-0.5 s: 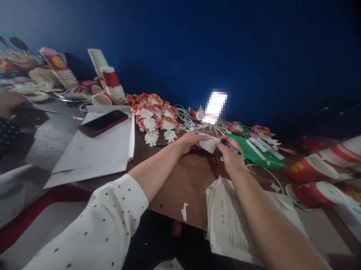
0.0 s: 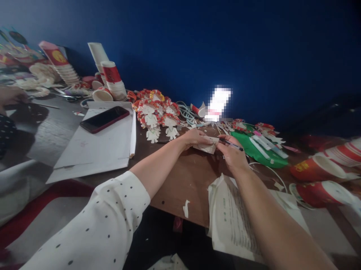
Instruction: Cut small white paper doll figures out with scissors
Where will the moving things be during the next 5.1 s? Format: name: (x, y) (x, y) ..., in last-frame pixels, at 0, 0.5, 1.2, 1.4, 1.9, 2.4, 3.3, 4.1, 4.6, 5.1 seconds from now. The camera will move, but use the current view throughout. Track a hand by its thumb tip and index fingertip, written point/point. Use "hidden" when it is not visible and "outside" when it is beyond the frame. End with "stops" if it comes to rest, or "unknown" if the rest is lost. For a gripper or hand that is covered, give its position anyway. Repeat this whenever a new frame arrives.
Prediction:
pen with black grip: (231, 145) (228, 145) (239, 148) (237, 149) (236, 147) (235, 147) stops
left hand: (215, 143)/(209, 142) (214, 144)/(209, 142) (212, 137)/(209, 135) stops
right hand: (214, 143)/(219, 136) (212, 142)/(217, 137) (230, 137)/(224, 131) (223, 138)/(220, 134) (221, 138)/(217, 136) stops

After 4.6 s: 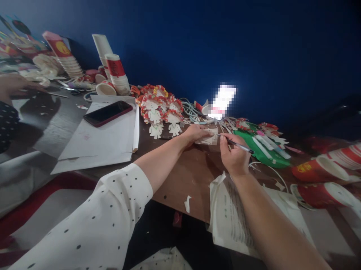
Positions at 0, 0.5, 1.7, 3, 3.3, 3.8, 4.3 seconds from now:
right hand: (223, 136)/(220, 135) (223, 136)/(220, 135) (227, 136)/(223, 134) (216, 137)/(219, 132) (217, 137)/(219, 132) (216, 136)/(219, 133) (230, 131)/(231, 129)

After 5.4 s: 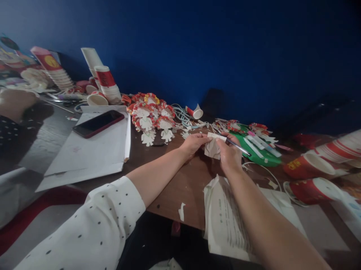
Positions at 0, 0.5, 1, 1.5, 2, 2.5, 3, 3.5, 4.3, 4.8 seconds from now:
pen with black grip: (238, 147) (237, 146) (229, 142) (238, 148) (236, 147) (233, 147) (233, 146) stops
right hand: (217, 138)/(222, 133) (215, 138)/(220, 134) (216, 137)/(219, 134) (224, 136)/(221, 132) (217, 138)/(216, 137) (216, 138)/(215, 137) (216, 138)/(215, 138) stops

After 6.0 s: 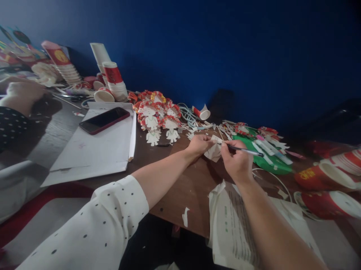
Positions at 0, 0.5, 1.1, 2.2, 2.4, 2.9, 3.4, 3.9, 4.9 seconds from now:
right hand: (223, 143)/(222, 145) (223, 143)/(223, 144) (223, 143)/(223, 142) (225, 142)/(224, 141) (225, 142)/(224, 142) (224, 142)/(224, 142) (225, 142)/(224, 141) (231, 139)/(234, 134) (224, 142)/(228, 138)

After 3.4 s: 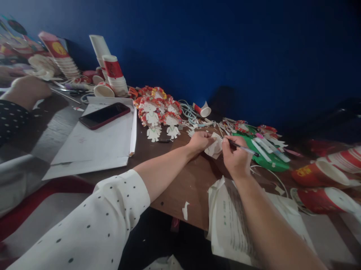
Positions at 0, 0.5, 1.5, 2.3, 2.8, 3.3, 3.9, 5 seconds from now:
pen with black grip: (241, 147) (245, 148) (240, 146) (238, 150) (252, 149) (254, 146) (249, 146) (250, 146)
right hand: (225, 139)/(224, 138) (231, 136)/(234, 132) (224, 139)/(228, 136) (221, 139)/(225, 134) (242, 134)/(237, 128) (234, 137)/(229, 136) (230, 138)/(225, 137) (230, 138)/(226, 138)

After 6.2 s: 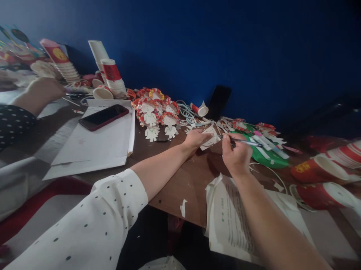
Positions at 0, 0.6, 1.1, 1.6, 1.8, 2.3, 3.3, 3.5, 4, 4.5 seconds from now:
small white paper piece: (211, 138) (211, 137) (211, 137) (212, 140) (215, 146) (216, 147) (215, 143) stops
pen with black grip: (244, 142) (241, 143) (243, 145) (237, 143) (236, 143) (237, 145) (242, 150) (242, 151) (238, 148) (246, 150)
right hand: (225, 135)/(223, 136) (224, 136)/(221, 136) (234, 132)/(231, 128) (220, 136)/(225, 132) (221, 137)/(225, 131) (226, 133)/(228, 130) (229, 136)/(227, 132) (228, 136)/(225, 133) (225, 137)/(223, 137) (233, 133)/(229, 131)

